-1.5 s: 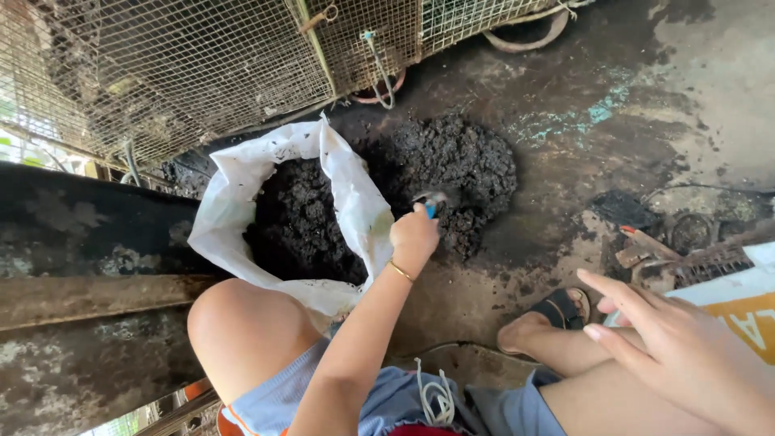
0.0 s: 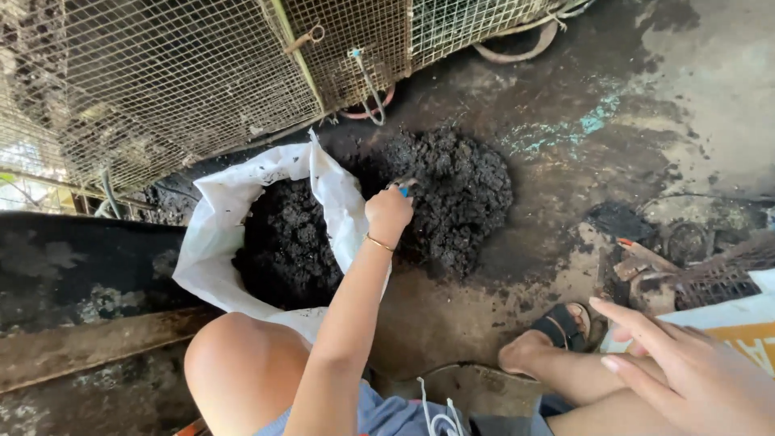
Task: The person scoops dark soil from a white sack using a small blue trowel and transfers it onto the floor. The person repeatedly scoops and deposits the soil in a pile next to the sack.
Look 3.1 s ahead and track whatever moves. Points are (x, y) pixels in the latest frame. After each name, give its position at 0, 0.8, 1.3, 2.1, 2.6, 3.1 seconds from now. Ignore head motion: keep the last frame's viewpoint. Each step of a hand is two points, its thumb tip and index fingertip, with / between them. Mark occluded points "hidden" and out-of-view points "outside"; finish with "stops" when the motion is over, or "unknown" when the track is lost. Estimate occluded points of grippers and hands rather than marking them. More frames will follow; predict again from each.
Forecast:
small blue-handled trowel: (404, 188) (446, 177) (493, 195) (470, 187) (486, 177) (450, 208)
left hand: (413, 199)/(394, 198) (453, 191)/(434, 190) (497, 209)/(482, 199) (475, 199)/(461, 193) (490, 187)/(476, 186) (456, 221)/(443, 214)
right hand: (608, 362)/(594, 296) (620, 356)/(612, 302) (631, 363)/(620, 298) (631, 382)/(618, 319) (653, 378)/(637, 315) unknown

